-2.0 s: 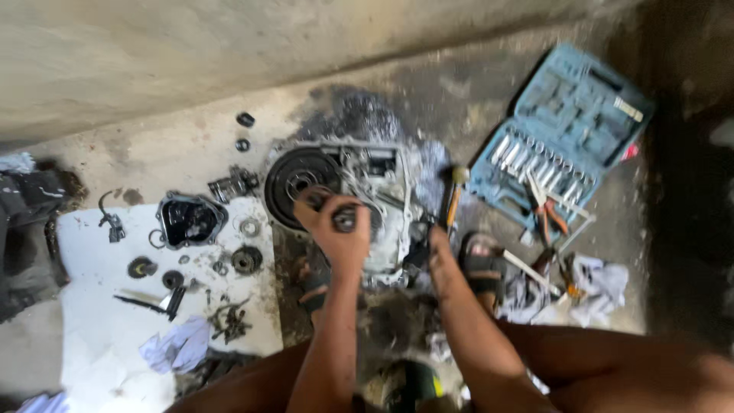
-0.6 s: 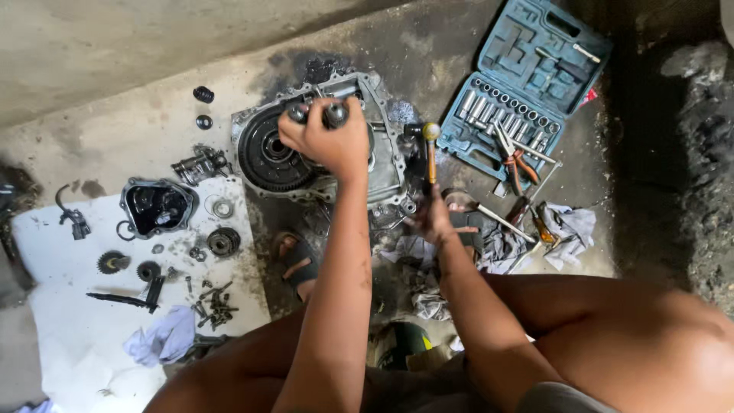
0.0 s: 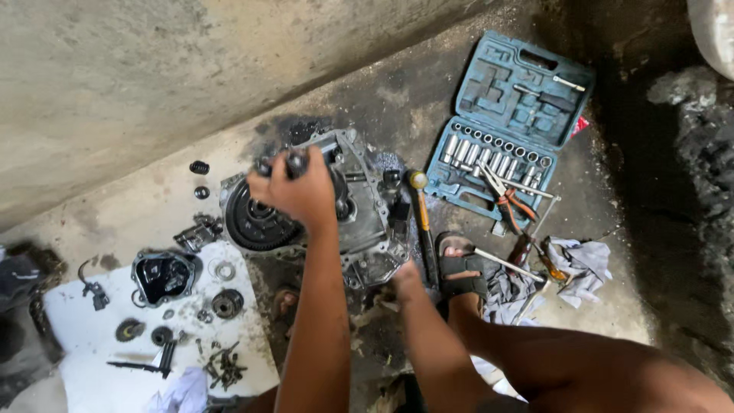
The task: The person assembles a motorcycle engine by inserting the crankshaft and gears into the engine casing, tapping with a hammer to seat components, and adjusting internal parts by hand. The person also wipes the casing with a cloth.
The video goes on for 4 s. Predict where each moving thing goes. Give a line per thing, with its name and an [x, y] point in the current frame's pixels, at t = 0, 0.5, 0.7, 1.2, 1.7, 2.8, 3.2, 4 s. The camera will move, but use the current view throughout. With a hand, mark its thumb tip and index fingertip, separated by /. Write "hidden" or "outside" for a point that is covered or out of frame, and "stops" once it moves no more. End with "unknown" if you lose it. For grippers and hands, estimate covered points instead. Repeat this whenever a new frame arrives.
gear shafts with shift forks: [300, 178] [310, 228] [327, 247] [337, 260] [340, 255] [336, 251] [330, 259] [331, 224]
open aluminium engine casing: [315, 201] [310, 217] [310, 221] [318, 223] stops
left hand: [313, 152]/[297, 157] [323, 217]/[318, 221] [345, 243]/[338, 242] [355, 267]/[346, 262] [362, 256]/[347, 250] [358, 253]/[342, 248] [343, 278]/[320, 246] [322, 257]/[274, 224]
right hand: [402, 209]/[376, 217] [380, 151]/[382, 146] [370, 155]/[376, 149] [382, 206]/[390, 197] [364, 180]/[355, 173] [355, 190]/[340, 181] [386, 177]/[380, 168] [464, 189]/[459, 158]

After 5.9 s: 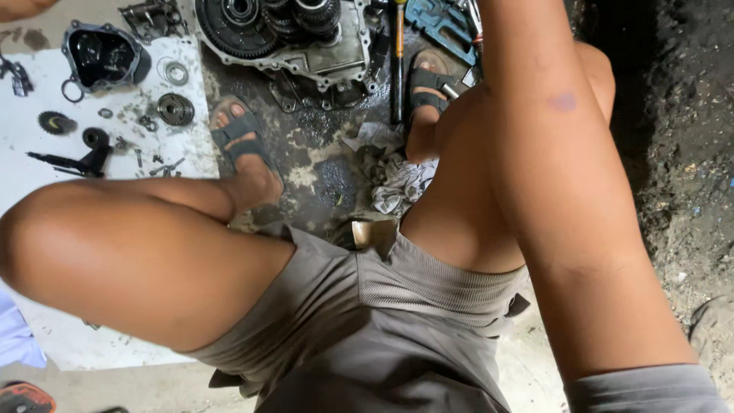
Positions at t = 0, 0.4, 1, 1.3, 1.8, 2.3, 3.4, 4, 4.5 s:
gear shafts with shift forks: [300, 14] [300, 14] [343, 43] [344, 58] [348, 65] [342, 56] [296, 21] [295, 32] [278, 47]
left hand: [131, 24]/[120, 5] [144, 43]/[139, 36] [284, 18]/[285, 32] [289, 40]/[291, 44] [291, 30]/[293, 45] [292, 28]/[291, 42] outside [304, 31]/[299, 33] [303, 25]/[300, 30]

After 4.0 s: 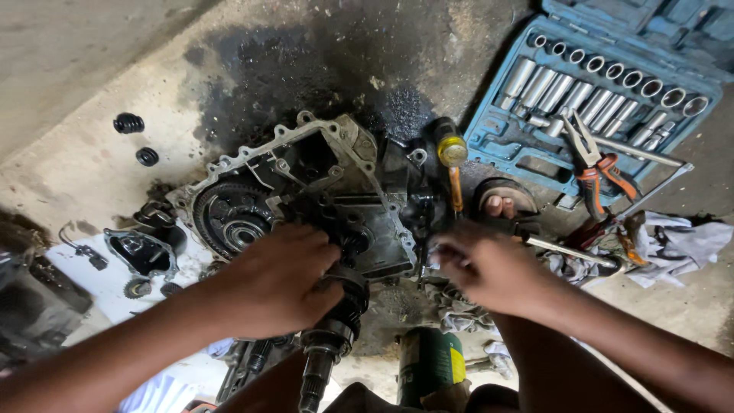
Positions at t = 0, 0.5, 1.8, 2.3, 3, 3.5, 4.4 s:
gear shafts with shift forks: [321, 293] [306, 297] [327, 271] [340, 238] [319, 230] [316, 245] [306, 287]
open aluminium engine casing: [300, 212] [306, 210] [312, 191] [302, 202] [316, 172] [308, 180] [301, 186]
left hand: [331, 295]/[325, 265] [329, 282]/[325, 267] [355, 244]/[341, 229] [267, 267]/[260, 215] outside [199, 383]/[190, 356] [202, 360]/[188, 331]
right hand: [442, 268]/[431, 252] [361, 314]/[364, 310] [378, 240]/[384, 220] [397, 290]/[375, 207] [359, 229]/[359, 154] [369, 234]/[381, 168] [395, 239]/[389, 159]

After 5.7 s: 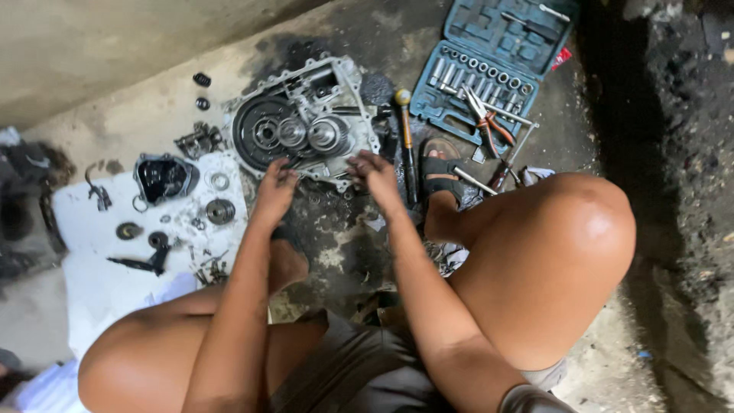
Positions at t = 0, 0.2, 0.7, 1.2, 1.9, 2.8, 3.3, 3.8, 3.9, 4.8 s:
large dark ring gear: [265, 132] [265, 132] [265, 132] [265, 132] [265, 132] [272, 132] [277, 147] [270, 139] [266, 127] [261, 129]
left hand: [297, 169]/[290, 155] [296, 157]/[289, 143] [287, 157]/[281, 147] [216, 161]/[204, 154] outside [290, 165]/[277, 128] [292, 178]/[295, 145] [287, 169]/[286, 136] [289, 155]/[291, 129] [308, 148]/[318, 107]
right hand: [356, 154]/[354, 141] [382, 136]/[377, 129] [403, 137]/[401, 117] [431, 173]/[419, 145] outside [389, 89]/[386, 88] [366, 124]/[358, 120] [357, 139]/[346, 136] [357, 157]/[349, 156] [314, 151]/[330, 149]

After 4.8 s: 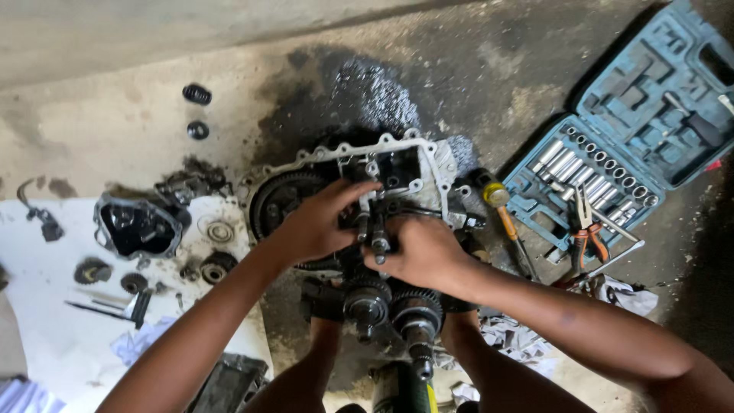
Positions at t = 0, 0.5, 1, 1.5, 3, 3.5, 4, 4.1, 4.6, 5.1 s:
gear shafts with shift forks: [390, 287] [390, 289] [393, 292] [390, 290] [384, 303] [385, 301] [381, 300] [383, 302] [394, 295] [406, 286]
left hand: [354, 235]/[378, 182] [368, 233]/[382, 186] [373, 235]/[385, 188] [362, 233]/[380, 182] [340, 272]/[333, 273] [343, 258]/[370, 277] [338, 254]/[370, 275] [338, 255]/[369, 271] [346, 246]/[379, 250] [353, 261]/[368, 257]
right hand: [369, 260]/[385, 246] [380, 257]/[394, 249] [384, 264]/[399, 258] [378, 257]/[388, 251] [440, 296]/[424, 286] [414, 260]/[396, 243] [392, 243]/[384, 235] [392, 243]/[386, 234] [405, 239]/[397, 227] [421, 234]/[409, 221]

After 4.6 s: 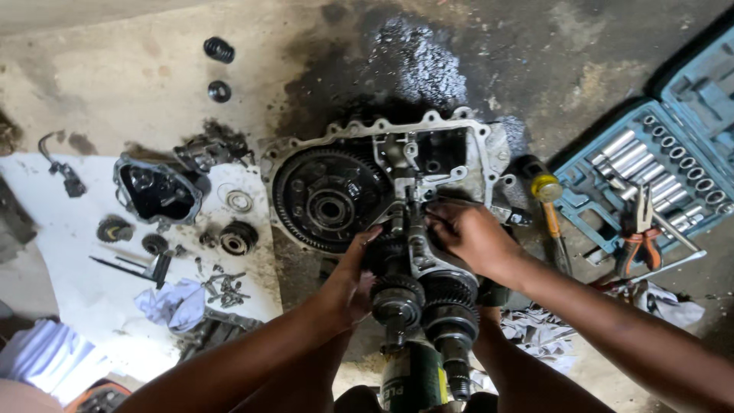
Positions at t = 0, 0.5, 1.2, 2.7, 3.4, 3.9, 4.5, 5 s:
gear shafts with shift forks: [422, 287] [435, 277] [425, 269] [412, 260] [406, 265] [406, 261] [416, 269] [416, 269]
large dark ring gear: [329, 204] [329, 204] [343, 196] [342, 192] [322, 207] stops
left hand: [374, 230]/[408, 236] [379, 245]/[393, 240] [361, 223]/[335, 176] [335, 198]/[326, 176] [302, 192]/[298, 177] [212, 236]/[196, 218] outside [229, 183]/[225, 161]
right hand: [436, 225]/[428, 211] [454, 221]/[442, 205] [478, 302]/[483, 245] [434, 314]/[417, 291] [429, 305]/[414, 285] [414, 293]/[435, 225] outside [567, 202]/[562, 217]

